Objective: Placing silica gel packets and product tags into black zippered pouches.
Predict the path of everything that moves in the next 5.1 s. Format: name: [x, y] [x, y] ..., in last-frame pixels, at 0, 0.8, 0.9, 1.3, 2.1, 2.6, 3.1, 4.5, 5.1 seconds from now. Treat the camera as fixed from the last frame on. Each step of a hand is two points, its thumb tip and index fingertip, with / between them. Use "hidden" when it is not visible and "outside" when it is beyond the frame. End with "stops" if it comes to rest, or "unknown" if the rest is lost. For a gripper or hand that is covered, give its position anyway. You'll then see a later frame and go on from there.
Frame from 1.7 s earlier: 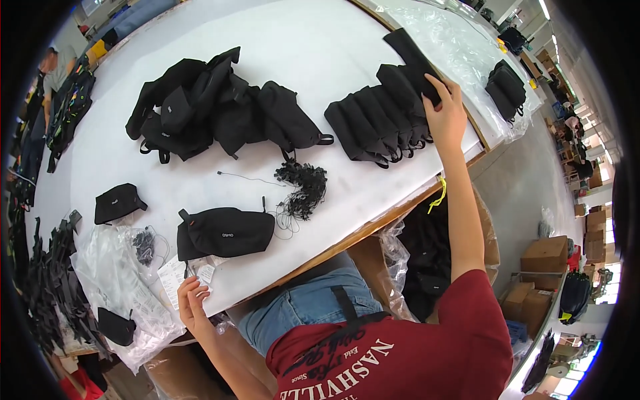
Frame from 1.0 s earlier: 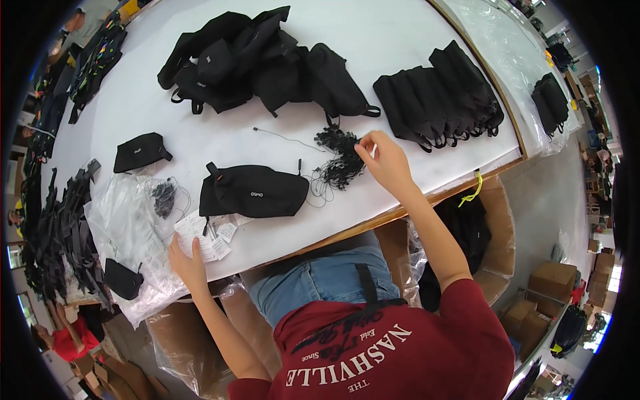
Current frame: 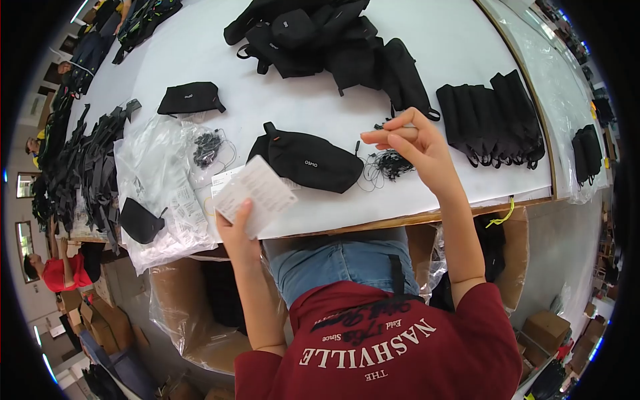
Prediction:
black zippered pouch: [314, 161] [314, 161] [314, 161] [314, 161] [314, 161] [314, 161] [314, 161] [326, 185] [329, 195]
black and white product tags: [255, 196] [327, 217] [328, 218] [334, 222] [339, 249] [343, 250] [338, 223] hidden [356, 228]
black tag string: [396, 127] [348, 200] [349, 201] [355, 199] [344, 225] [346, 223] [341, 214] [340, 215] [358, 224]
left hand: [241, 202]/[223, 187] [338, 218]/[324, 200] [334, 218]/[330, 209] [340, 223]/[340, 209] [340, 223]/[340, 223] [341, 224]/[342, 220] [336, 211]/[336, 212] [326, 221]/[325, 211] [327, 231]/[322, 224]
right hand: [392, 135]/[389, 132] [353, 209]/[354, 208] [353, 209]/[355, 208] [358, 205]/[361, 202] [349, 229]/[350, 220] [348, 229]/[352, 222] [350, 220]/[354, 222] [344, 220]/[343, 212] [385, 219]/[389, 203]

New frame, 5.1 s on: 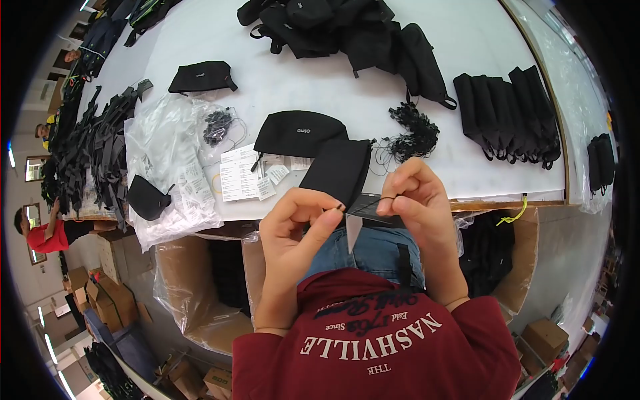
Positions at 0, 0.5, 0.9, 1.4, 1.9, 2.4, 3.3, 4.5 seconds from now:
black zippered pouch: [337, 173] [339, 174] [342, 175] [346, 175] [368, 191] [369, 196] [374, 203] [336, 244]
black and white product tags: [364, 211] [375, 223] [377, 224] [381, 221] [408, 191] [418, 194] [398, 243] [442, 145]
black tag string: [366, 205] [371, 208] [370, 208] [365, 218] [413, 214] [431, 203] [419, 232] [403, 191]
left hand: [333, 211]/[328, 203] [363, 216]/[362, 212] [364, 216]/[360, 217] [366, 218]/[349, 203] [349, 198]/[381, 189] [344, 199]/[347, 189] [353, 207]/[360, 195] [321, 261]/[317, 251]
right hand: [394, 202]/[400, 186] [376, 200]/[379, 206] [371, 202]/[381, 206] [366, 218]/[377, 220] [427, 195]/[428, 203] [443, 183]/[441, 196] [409, 240]/[407, 218] [455, 138]/[453, 132]

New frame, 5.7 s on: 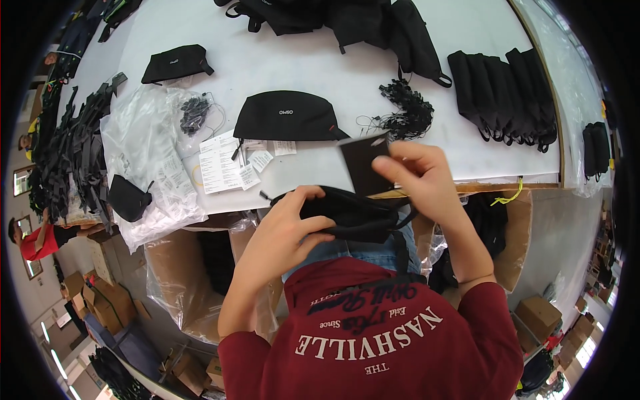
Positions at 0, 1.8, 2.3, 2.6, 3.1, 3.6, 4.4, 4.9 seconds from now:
black zippered pouch: [345, 214] [277, 198] [283, 184] [292, 173] [295, 172] [300, 174] [292, 199] [277, 190]
left hand: [327, 238]/[327, 225] [288, 231]/[310, 174] [293, 197]/[294, 171] [288, 187]/[302, 168] [295, 185]/[301, 163] [289, 181]/[297, 159] [296, 219]/[315, 176] [265, 196]/[290, 188]
right hand: [376, 164]/[379, 169] [334, 236]/[322, 205] [340, 215]/[338, 199] [354, 200]/[348, 192] [356, 193]/[357, 188] [363, 197]/[362, 193] [339, 217]/[344, 213] [342, 206]/[356, 192]

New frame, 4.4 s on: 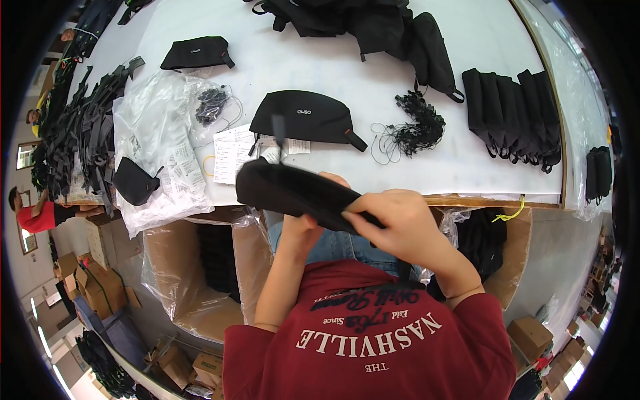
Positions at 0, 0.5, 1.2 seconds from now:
black zippered pouch: [305, 196] [290, 185] [280, 182]
left hand: [308, 216]/[328, 176] [279, 190]/[303, 185] [253, 183]/[275, 170]
right hand: [350, 217]/[354, 213] [353, 207]/[367, 194] [362, 217]/[360, 203]

